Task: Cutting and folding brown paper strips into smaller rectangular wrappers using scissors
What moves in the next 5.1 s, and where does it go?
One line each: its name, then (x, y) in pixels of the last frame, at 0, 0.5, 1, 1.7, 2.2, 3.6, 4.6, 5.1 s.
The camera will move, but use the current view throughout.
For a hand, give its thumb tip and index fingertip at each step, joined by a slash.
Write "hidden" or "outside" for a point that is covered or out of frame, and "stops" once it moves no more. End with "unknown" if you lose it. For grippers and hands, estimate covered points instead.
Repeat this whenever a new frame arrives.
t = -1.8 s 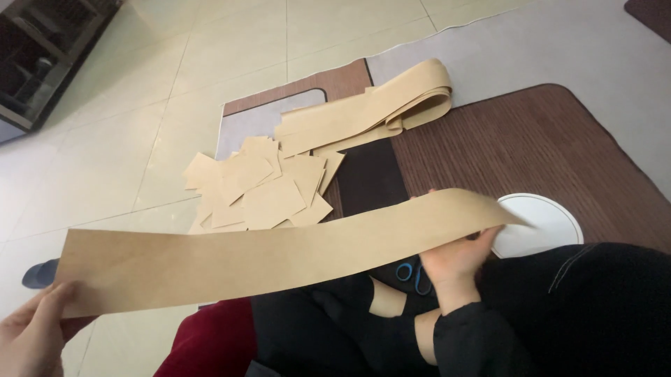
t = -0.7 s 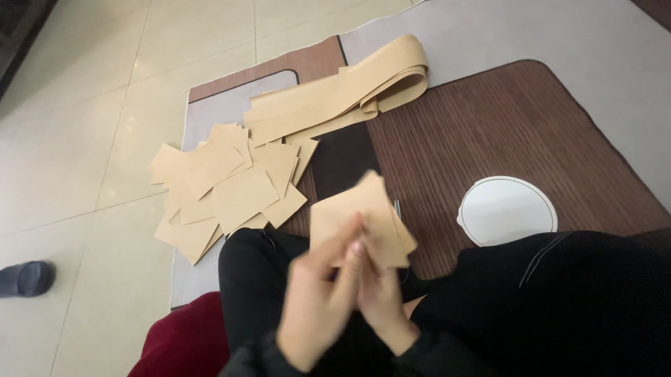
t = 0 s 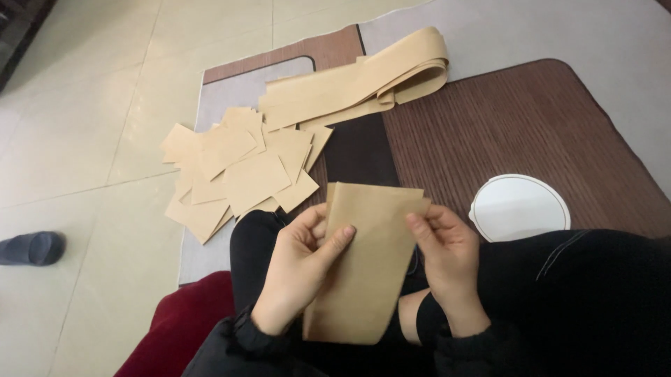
long brown paper strip: (365, 262) (370, 261) (372, 262) (385, 278) (405, 281) (351, 249) (369, 250) (369, 255)
left hand: (349, 234)/(352, 209) (350, 233)/(355, 214) (350, 231)/(354, 215) (367, 245)/(372, 230) (392, 279)/(395, 270) (282, 231)/(280, 229) (342, 240)/(340, 234) (344, 249)/(350, 244)
right hand: (412, 222)/(409, 211) (415, 218)/(415, 219) (418, 218)/(417, 221) (452, 211)/(456, 198) (455, 216)/(446, 204) (428, 197)/(432, 180) (408, 218)/(401, 226) (369, 239)/(369, 238)

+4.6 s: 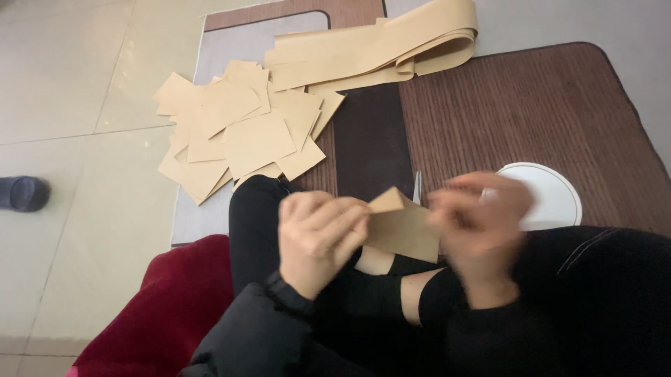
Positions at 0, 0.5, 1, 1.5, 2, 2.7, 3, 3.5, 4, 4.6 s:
long brown paper strip: (398, 225) (397, 230) (408, 203) (341, 183) (356, 185) (339, 235) (330, 208) (341, 195) stops
scissors with black and blue handles: (417, 193) (417, 193) (417, 193) (417, 193) (417, 193) (417, 193) (417, 193) (417, 193) (417, 193) (404, 227)
left hand: (370, 212)/(369, 205) (372, 221)/(379, 216) (316, 213)/(324, 200) (258, 188)/(262, 176) (283, 217)/(262, 202) (383, 279)/(390, 257) (348, 228)/(353, 208) (306, 204)/(331, 194) (342, 211)/(332, 200) (350, 212)/(338, 203)
right hand: (441, 195)/(433, 203) (399, 213)/(399, 212) (438, 196)/(444, 198) (422, 199)/(420, 204) (412, 194)/(409, 204) (379, 240)/(370, 229) (430, 193)/(434, 187) (445, 177)/(444, 181) (402, 200)/(421, 172) (401, 233)/(423, 218)

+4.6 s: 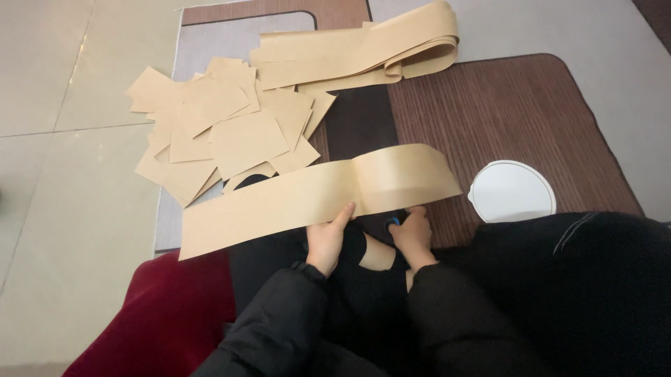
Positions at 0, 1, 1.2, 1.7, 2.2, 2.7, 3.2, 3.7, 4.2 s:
scissors with black and blue handles: (396, 220) (372, 234) (368, 231) (367, 229) (365, 228) (364, 228) (359, 230) (356, 223) (353, 218)
left hand: (352, 206)/(338, 197) (352, 204)/(344, 195) (357, 206)/(338, 190) (358, 204)/(341, 190) (355, 205)/(338, 190) (353, 204)/(336, 189) (350, 199)/(334, 188) (344, 197)/(339, 194) (344, 191)/(342, 190)
right hand: (393, 226)/(413, 211) (377, 248)/(366, 239) (368, 242)/(365, 236) (368, 238)/(365, 239) (366, 241)/(365, 245) (365, 245)/(363, 242) (360, 250)/(359, 242) (359, 232)/(358, 236) (354, 231)/(357, 235)

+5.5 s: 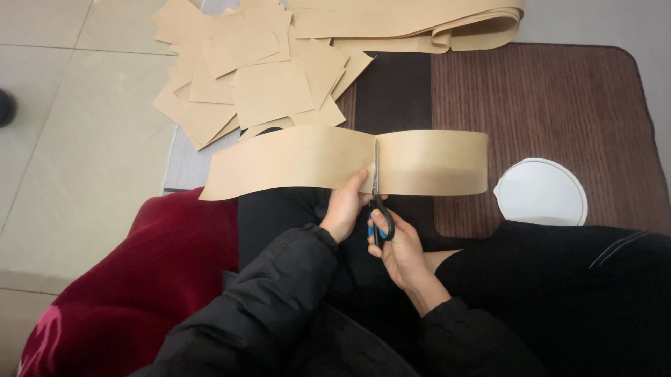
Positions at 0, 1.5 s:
long brown paper strip: (361, 160) (322, 130)
scissors with black and blue handles: (376, 197) (386, 215)
left hand: (366, 168)/(363, 167) (309, 137)/(303, 136)
right hand: (374, 210)/(371, 214) (403, 248)/(406, 211)

